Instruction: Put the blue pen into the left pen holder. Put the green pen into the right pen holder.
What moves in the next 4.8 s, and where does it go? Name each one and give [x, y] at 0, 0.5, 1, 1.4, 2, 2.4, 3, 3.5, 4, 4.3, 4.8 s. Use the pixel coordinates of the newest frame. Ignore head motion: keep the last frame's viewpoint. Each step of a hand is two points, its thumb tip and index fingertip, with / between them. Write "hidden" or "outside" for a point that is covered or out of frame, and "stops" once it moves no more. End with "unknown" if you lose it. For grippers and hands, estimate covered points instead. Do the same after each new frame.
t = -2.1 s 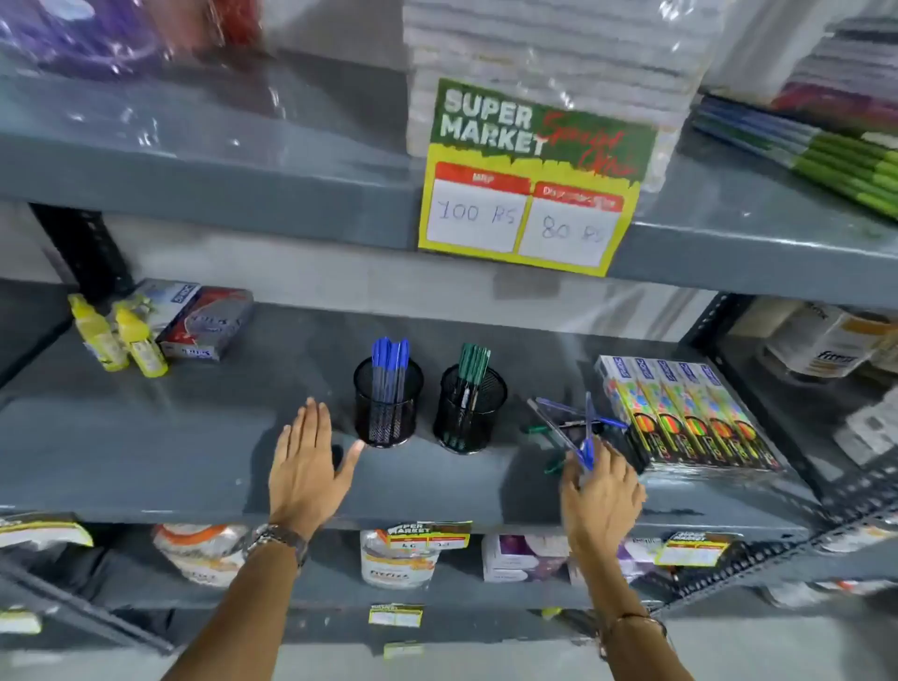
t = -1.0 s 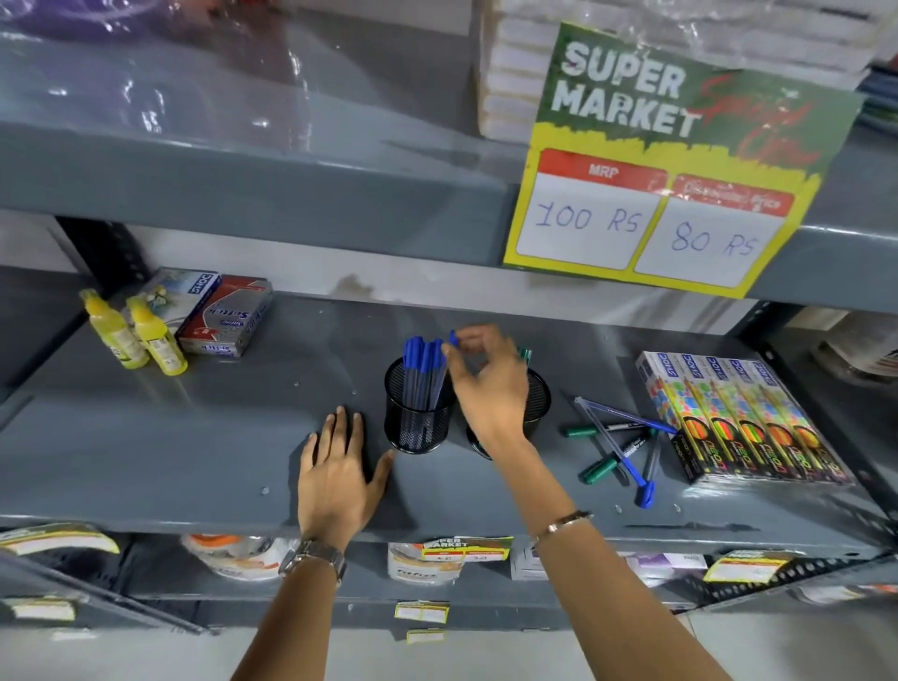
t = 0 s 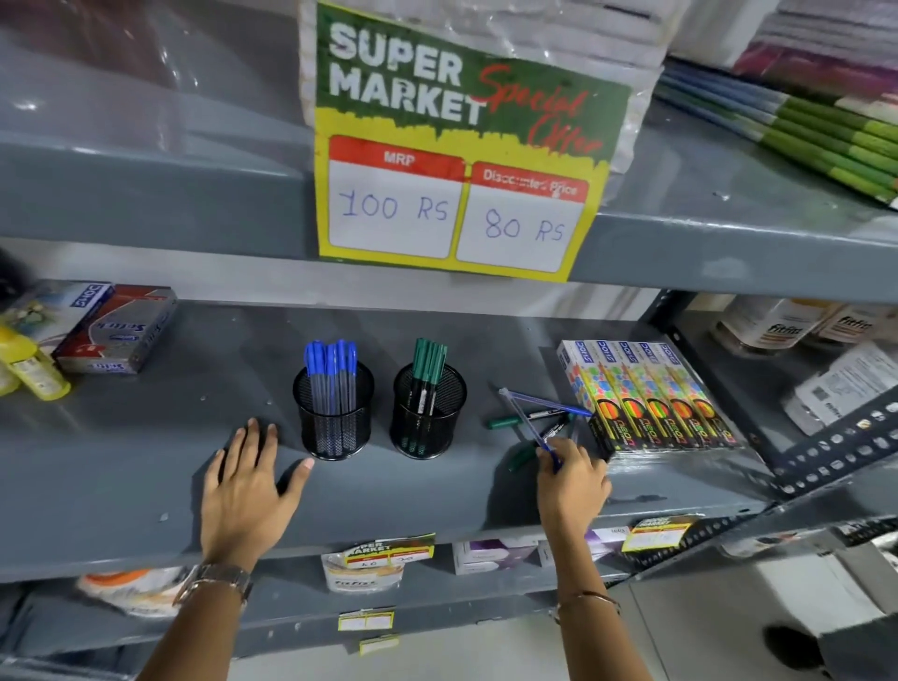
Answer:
blue pen: [530, 427] [414, 310] [327, 375] hidden hidden hidden hidden hidden hidden hidden hidden
blue pen: [563, 453] [563, 453] [563, 453] [563, 453] [577, 446] [448, 311] [336, 375] hidden hidden hidden hidden
blue pen: [547, 403] [547, 403] [547, 403] [547, 403] [547, 403] [547, 403] [547, 403] [538, 400] [541, 399] [552, 339] [354, 349]
right hand: [545, 450]/[553, 444] [438, 285]/[474, 283] [327, 363]/[336, 340] [512, 399]/[523, 390] [578, 454]/[586, 452] [472, 279]/[502, 284] [322, 355]/[336, 342] [552, 402]/[573, 394] [553, 411]/[555, 406] [552, 336]/[576, 324] [348, 322]/[363, 311]

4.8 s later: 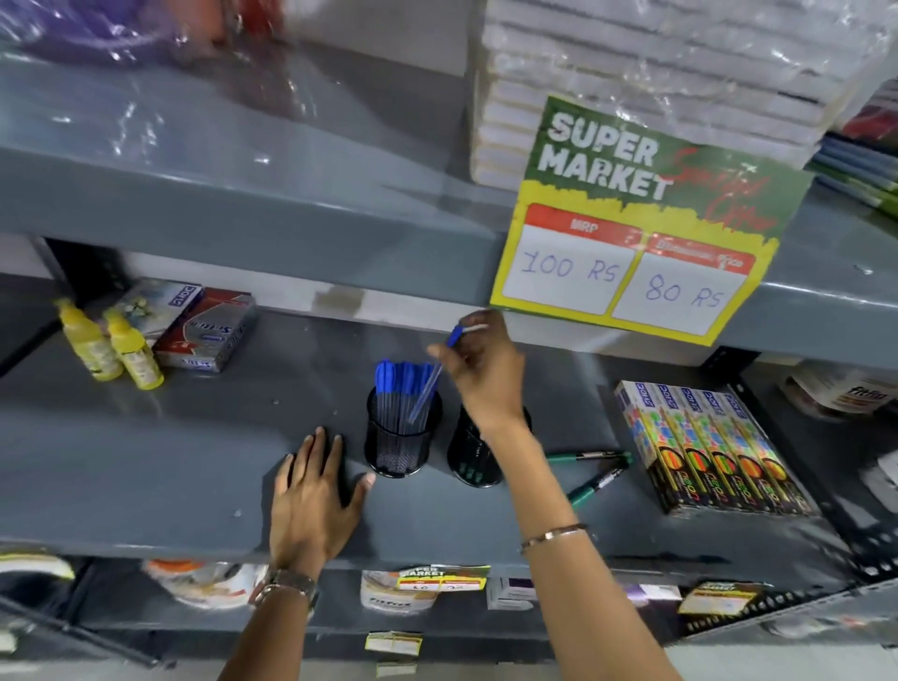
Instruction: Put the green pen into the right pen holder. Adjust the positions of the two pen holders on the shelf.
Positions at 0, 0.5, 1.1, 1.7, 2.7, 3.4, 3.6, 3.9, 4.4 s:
green pen: [598, 483] [598, 483] [592, 504] [576, 370] hidden hidden hidden hidden hidden
green pen: [585, 455] [585, 455] [585, 455] [585, 455] [573, 454] [570, 364] [519, 399] hidden hidden
left hand: [372, 469]/[332, 435] [367, 469]/[332, 443] [371, 475]/[333, 438] [368, 474]/[332, 435] [370, 473]/[332, 437] [376, 472]/[333, 437] [375, 471]/[332, 437] [369, 472]/[333, 437] [425, 465]/[363, 394]
right hand: [430, 347]/[448, 338] [405, 391]/[419, 359] [563, 513]/[557, 493] [621, 331]/[619, 325] [568, 447]/[564, 421] [609, 326]/[615, 325] [528, 374]/[528, 363] [524, 393]/[521, 366] [465, 478]/[509, 429]

